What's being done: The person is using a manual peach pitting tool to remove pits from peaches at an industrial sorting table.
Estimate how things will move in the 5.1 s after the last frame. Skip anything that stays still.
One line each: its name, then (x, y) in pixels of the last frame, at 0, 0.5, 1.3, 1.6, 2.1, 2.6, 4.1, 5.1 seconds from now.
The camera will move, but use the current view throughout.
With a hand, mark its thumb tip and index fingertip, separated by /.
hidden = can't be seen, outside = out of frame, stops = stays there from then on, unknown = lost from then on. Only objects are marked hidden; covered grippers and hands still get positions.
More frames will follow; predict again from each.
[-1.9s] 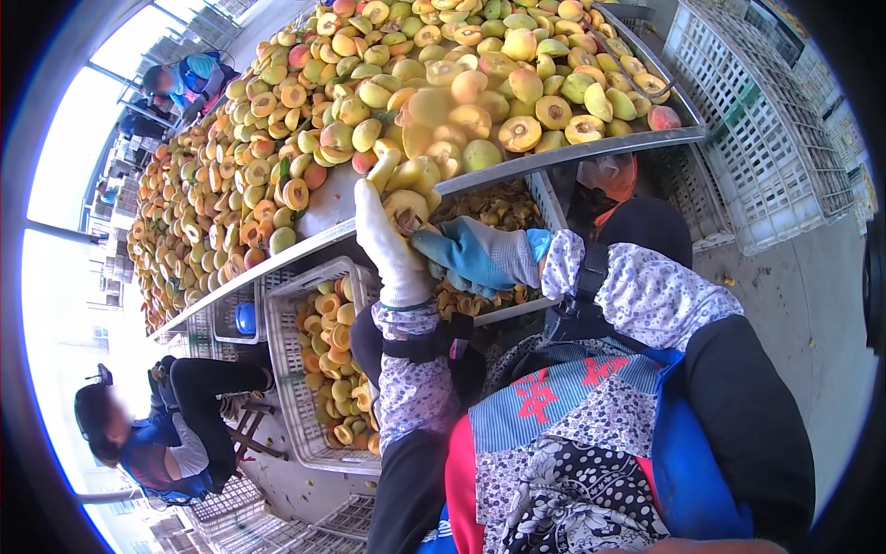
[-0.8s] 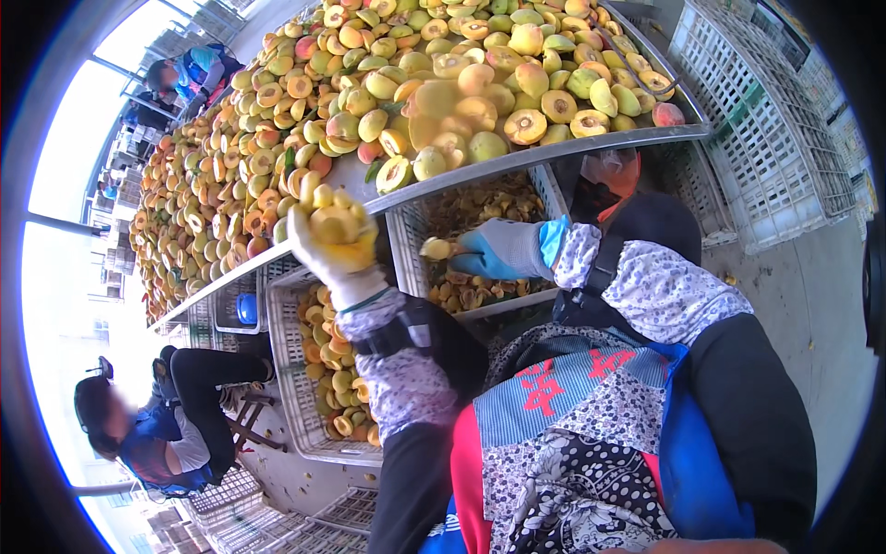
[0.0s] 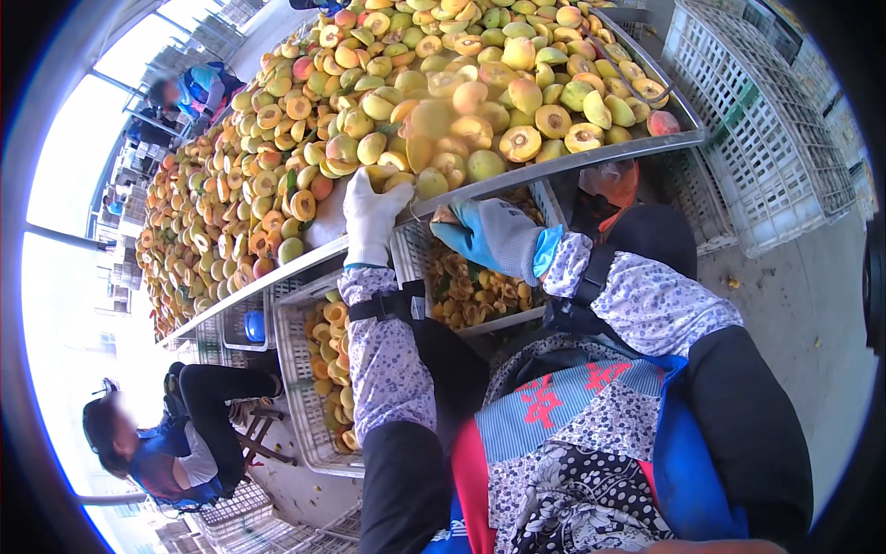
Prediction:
metal peach pitting tool: (436, 216) (430, 208) (424, 228) (426, 226) (414, 248) (423, 249) (443, 194) (418, 220)
yellow-green peach half: (397, 187) (392, 204) (400, 217) (404, 219) (411, 235) (422, 234) hidden hidden
yellow peach half: (393, 162) (393, 162) (393, 162) (393, 162) (393, 162) (393, 162) (380, 173) (394, 212)
left hand: (405, 180)/(389, 173) (354, 191)/(380, 160) (362, 194)/(401, 173) (352, 196)/(392, 171) (381, 187)/(433, 204) (405, 185)/(450, 214) (384, 167)/(383, 159) (333, 202)/(382, 175)
right hand: (442, 230)/(451, 217) (427, 225)/(432, 217) (416, 240)/(433, 245) (420, 238)/(431, 246) (420, 247)/(453, 291) (425, 258)/(455, 301) (436, 210)/(440, 204) (419, 234)/(429, 227)

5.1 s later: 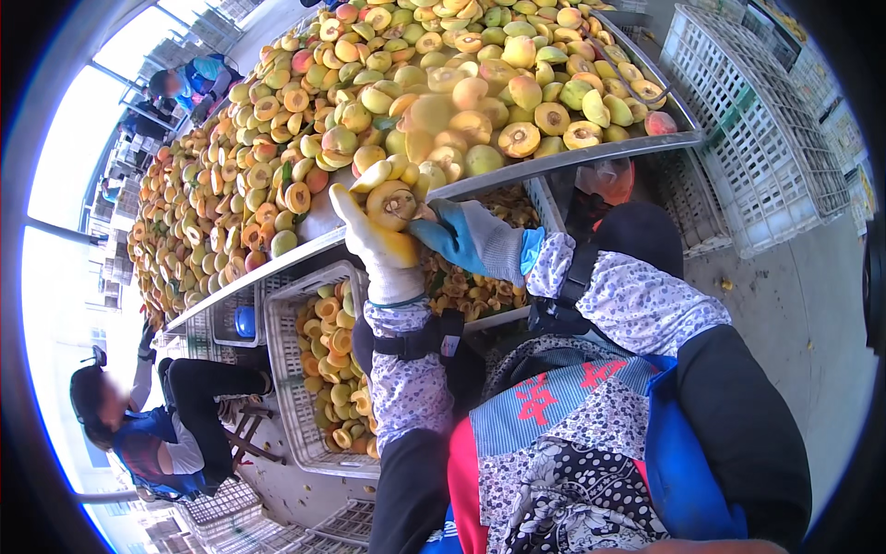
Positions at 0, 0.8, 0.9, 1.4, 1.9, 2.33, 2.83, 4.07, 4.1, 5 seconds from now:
metal peach pitting tool: (415, 213) (414, 202) (415, 201) (427, 218) (404, 238) (460, 221) (444, 226) (420, 221) (421, 218) (422, 226)
yellow peach half: (392, 205) (398, 203) (399, 201) (409, 206) (400, 228) (260, 283) hidden hidden hidden hidden
yellow peach half: (368, 159) (368, 159) (368, 159) (368, 159) (368, 159) (368, 159) (374, 154) (401, 206) (401, 204) (402, 216)
left hand: (331, 192)/(380, 167) (362, 186)/(372, 155) (365, 186)/(371, 153) (364, 175)/(398, 153) (349, 184)/(384, 216) (268, 251)/(275, 248) (387, 164)/(366, 143) (358, 189)/(395, 163) (358, 190)/(394, 161) (386, 202)/(393, 177)
right hand: (417, 227)/(427, 220) (412, 208)/(433, 262) (413, 208)/(436, 262) (416, 226)/(427, 237) (409, 247)/(436, 294) (460, 237)/(479, 231) (446, 240)/(463, 226) (410, 236)/(416, 232) (409, 233)/(414, 230) (419, 241)/(440, 233)

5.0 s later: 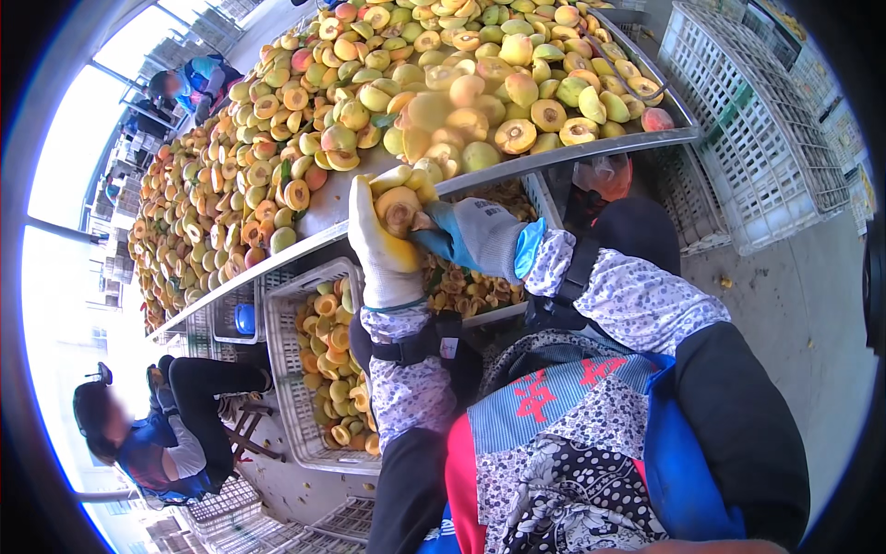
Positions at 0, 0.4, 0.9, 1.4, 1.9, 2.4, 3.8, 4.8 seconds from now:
metal peach pitting tool: (419, 222) (431, 205) (405, 224) (421, 234) (428, 250) (418, 250) (408, 204) (400, 237)
yellow peach half: (397, 211) (408, 196) (396, 220) (411, 231) (419, 235) (380, 244) hidden hidden
yellow peach half: hidden hidden hidden hidden hidden hidden (382, 201) (391, 222)
left hand: (382, 197)/(390, 173) (367, 176)/(395, 153) (342, 202)/(378, 175) (378, 183)/(426, 174) (391, 186)/(431, 178) (342, 205)/(384, 182) (338, 184)/(372, 156) (347, 179)/(404, 192)
right hand: (416, 236)/(437, 228) (423, 216)/(433, 218) (408, 228)/(437, 283) (428, 241)/(455, 292) (423, 257)/(457, 288) (416, 270)/(450, 278) (405, 220)/(418, 215) (398, 242)/(427, 279)

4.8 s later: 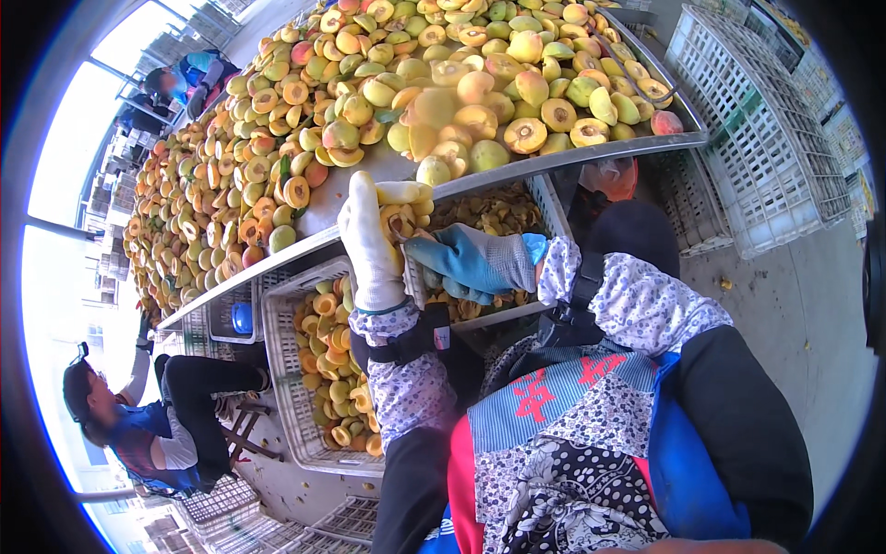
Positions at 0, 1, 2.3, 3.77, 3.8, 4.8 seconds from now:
metal peach pitting tool: (407, 238) (405, 249) (434, 183) (426, 220) (430, 219) (469, 239)
orange-yellow peach half: hidden hidden (399, 173) (404, 207) (407, 206) (302, 251)
left hand: (352, 178)/(410, 191) (352, 190)/(410, 188) (375, 164)/(392, 144) (368, 178)/(399, 167) (373, 175)/(405, 167) (261, 238)/(284, 210)
right hand: (406, 244)/(434, 282) (413, 261)/(445, 304) (436, 201)/(452, 190) (417, 229)/(433, 250) (419, 230)/(435, 246) (467, 245)/(483, 238)

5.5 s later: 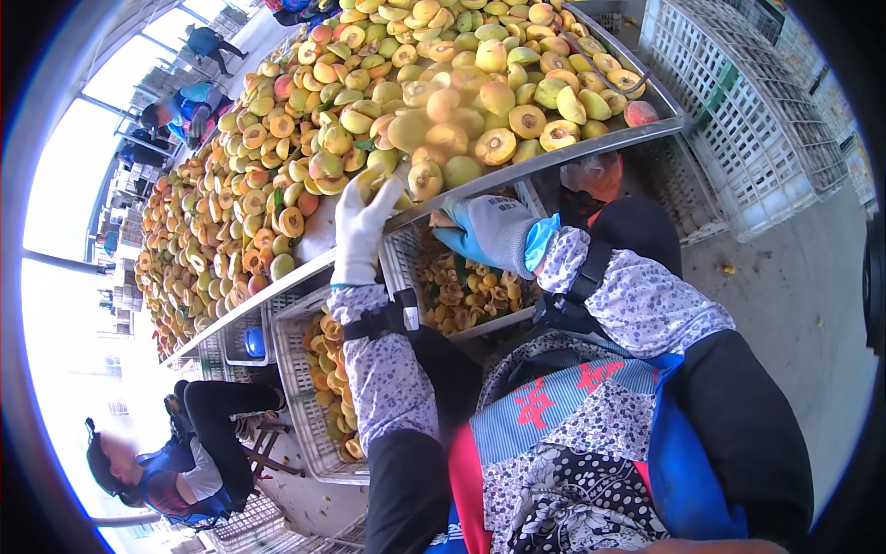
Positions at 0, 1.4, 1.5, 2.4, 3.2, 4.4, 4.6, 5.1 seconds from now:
metal peach pitting tool: (438, 219) (412, 246) (407, 246) (447, 256) (442, 209) (406, 246) (407, 242) (412, 256)
yellow-green peach half: (379, 187) (392, 233) (386, 239) (298, 295) hidden hidden hidden hidden
yellow peach half: (425, 180) (425, 180) (425, 180) (425, 180) (389, 176) (381, 232) (382, 233) (399, 239)
left hand: (392, 180)/(383, 168) (351, 206)/(386, 199) (347, 207)/(385, 198) (263, 273)/(279, 256) (400, 161)/(391, 158) (343, 212)/(376, 194) (344, 211)/(378, 197) (379, 203)/(411, 211)
right hand: (441, 231)/(451, 216) (402, 260)/(411, 259) (395, 257)/(419, 283) (451, 268)/(467, 258) (443, 228)/(449, 214) (392, 262)/(400, 254) (401, 262)/(412, 246) (397, 265)/(429, 295)

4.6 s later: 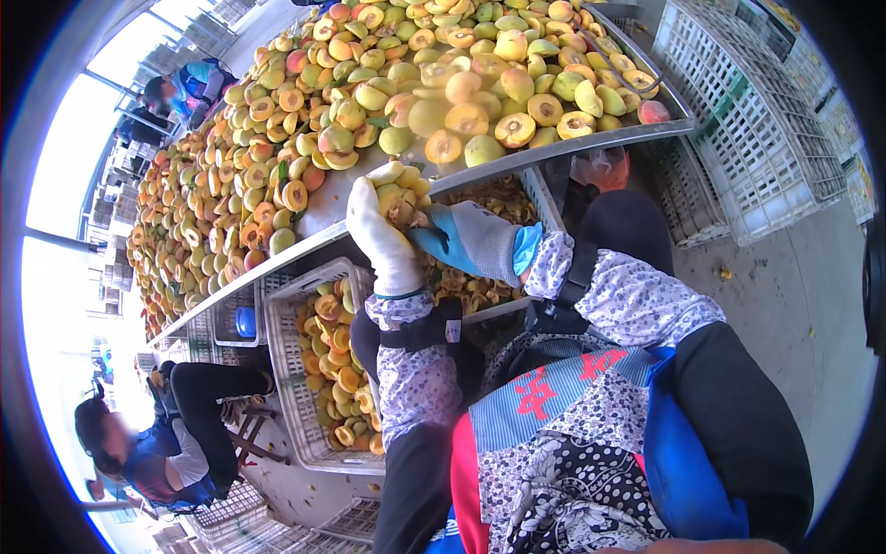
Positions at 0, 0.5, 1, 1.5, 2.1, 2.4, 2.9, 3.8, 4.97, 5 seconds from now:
metal peach pitting tool: (419, 219) (426, 231) (462, 241) (446, 228) (397, 196) (407, 198) (401, 220) (390, 234) (449, 219) (450, 217)
yellow peach half: (397, 205) (415, 212) (342, 229) hidden hidden hidden hidden hidden hidden hidden
pale green peach half: (282, 242) (282, 242) (282, 242) (283, 239) (343, 188) (382, 192) (380, 209) (391, 221) hidden hidden
left hand: (359, 181)/(394, 170) (395, 176)/(427, 188) (307, 208)/(331, 189) (282, 232)/(254, 245) (306, 181)/(335, 149) (335, 181)/(365, 152) (326, 201)/(359, 170) (349, 181)/(401, 191) (395, 147)/(375, 132) (399, 146)/(376, 128)
right hand: (413, 237)/(424, 224) (411, 238)/(440, 273) (459, 255)/(471, 246) (446, 237)/(467, 230) (398, 216)/(406, 206) (403, 213)/(411, 203) (396, 235)/(408, 226) (394, 238)/(430, 288) (452, 232)/(465, 222) (453, 231)/(465, 221)

